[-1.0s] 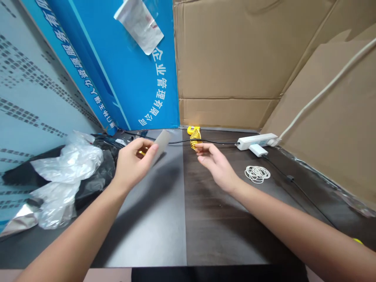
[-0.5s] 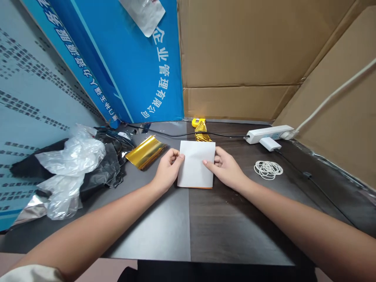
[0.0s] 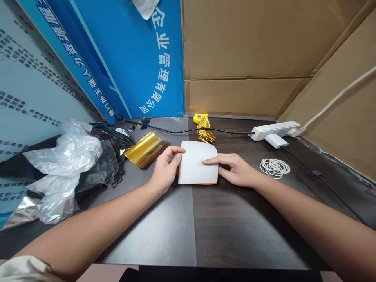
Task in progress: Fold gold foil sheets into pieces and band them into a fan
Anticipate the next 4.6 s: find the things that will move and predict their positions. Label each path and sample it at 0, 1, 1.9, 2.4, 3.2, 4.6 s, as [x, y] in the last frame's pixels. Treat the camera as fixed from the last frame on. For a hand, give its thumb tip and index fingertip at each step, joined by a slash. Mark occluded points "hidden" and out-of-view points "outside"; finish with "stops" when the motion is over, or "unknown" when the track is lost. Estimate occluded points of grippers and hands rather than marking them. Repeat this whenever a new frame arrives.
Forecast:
gold foil sheet with white back: [198, 164] [206, 156] [203, 186] [200, 191] [201, 194] [200, 190]
left hand: [184, 155]/[183, 153] [197, 167]/[193, 171] [206, 174]/[199, 175] [204, 170]/[194, 176] [204, 171]/[197, 176] [200, 167]/[194, 172]
right hand: [215, 168]/[201, 164] [214, 158]/[208, 154] [204, 176]/[198, 159] [198, 177]/[205, 174] [199, 178]/[204, 175] [206, 165]/[211, 177]

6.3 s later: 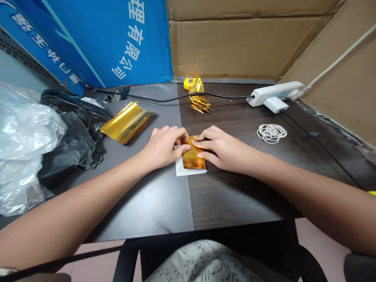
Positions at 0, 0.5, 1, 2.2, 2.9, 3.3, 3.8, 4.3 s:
gold foil sheet with white back: [192, 156] [192, 157] [193, 156] [189, 159] [193, 151] [193, 149] stops
left hand: [188, 146]/[186, 143] [189, 146]/[185, 143] [188, 147]/[184, 144] [188, 177]/[178, 153] [188, 149]/[182, 144] [187, 153]/[187, 141] [188, 154]/[180, 154] [183, 154]/[180, 155]
right hand: [198, 154]/[190, 146] [202, 170]/[191, 145] [196, 150]/[190, 128] [192, 166]/[190, 139] [197, 152]/[208, 145] [196, 150]/[200, 134] [202, 149]/[203, 147] [206, 151]/[207, 151]

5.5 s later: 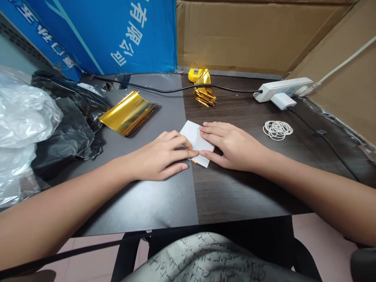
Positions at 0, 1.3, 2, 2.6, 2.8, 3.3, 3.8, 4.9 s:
gold foil sheet with white back: [197, 143] [193, 143] [190, 144] [191, 144] [191, 145] [188, 146] [188, 147] [194, 147]
left hand: [189, 166]/[199, 157] [186, 164]/[195, 162] [187, 167]/[200, 161] [186, 167]/[199, 162] [188, 173]/[200, 164] [187, 176]/[201, 165] [180, 172]/[185, 153] [187, 157]/[191, 151]
right hand: [201, 152]/[198, 136] [201, 154]/[194, 133] [200, 151]/[188, 135] [200, 148]/[188, 131] [199, 146]/[189, 132] [199, 145]/[187, 131] [197, 155]/[186, 140] [200, 155]/[192, 151]

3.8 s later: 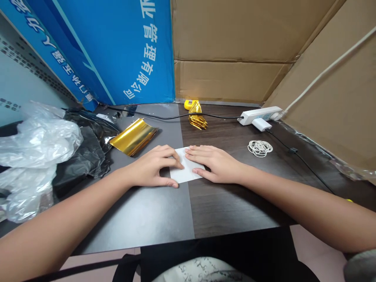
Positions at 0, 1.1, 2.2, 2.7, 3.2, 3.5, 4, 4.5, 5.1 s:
left hand: [178, 187]/[183, 170] [184, 173]/[188, 168] [184, 178]/[192, 172] [183, 179]/[193, 173] [183, 179]/[193, 173] [183, 179]/[193, 173] [183, 178]/[192, 172] [183, 182]/[190, 176] [180, 178]/[183, 177]
right hand: [193, 171]/[184, 158] [196, 172]/[189, 168] [196, 174]/[193, 169] [195, 176]/[192, 168] [194, 177]/[194, 169] [195, 177]/[194, 169] [195, 177]/[194, 169] [194, 176]/[188, 166] [193, 176]/[186, 164]

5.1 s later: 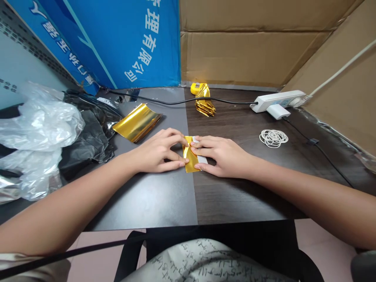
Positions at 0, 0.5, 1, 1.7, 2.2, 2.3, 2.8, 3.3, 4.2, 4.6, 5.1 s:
gold foil sheet with white back: [194, 154] [193, 154] [193, 155] [198, 169] [207, 235] [201, 184] [198, 173] [193, 180] [202, 154] [196, 153] [194, 186]
left hand: [184, 166]/[186, 166] [178, 141]/[180, 138] [184, 183]/[188, 175] [186, 186]/[192, 175] [183, 154]/[188, 156] [182, 153]/[189, 157] [196, 162]/[187, 165] [198, 164]/[195, 167] [185, 151]/[182, 153] [182, 151]/[185, 145] [189, 177]/[189, 169]
right hand: [197, 164]/[191, 153] [196, 165]/[192, 152] [197, 165]/[191, 154] [209, 202]/[193, 166] [205, 223]/[203, 224] [203, 192]/[204, 195] [196, 171]/[200, 176] [193, 177]/[201, 182] [203, 154]/[199, 144] [205, 160]/[197, 160] [220, 235]/[201, 193]

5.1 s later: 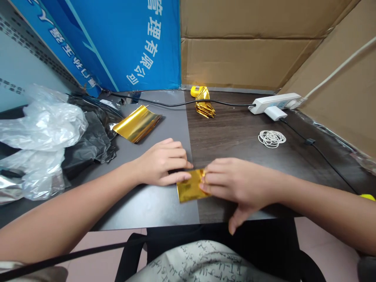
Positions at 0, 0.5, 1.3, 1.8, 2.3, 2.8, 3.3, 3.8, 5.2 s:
gold foil sheet with white back: [195, 185] [205, 168] [198, 164] [197, 168] stops
left hand: [191, 176]/[190, 169] [188, 152]/[193, 154] [190, 156]/[186, 153] [188, 154]/[186, 155] [185, 158]/[186, 159] [184, 160]/[186, 162] [182, 163]/[187, 164] stops
right hand: [222, 234]/[203, 192] [210, 166]/[211, 172] [204, 161]/[197, 157] [200, 168]/[193, 159] [200, 167]/[192, 157] [200, 165]/[195, 161] [199, 163]/[193, 159] [200, 164]/[190, 162] [199, 166]/[188, 167]

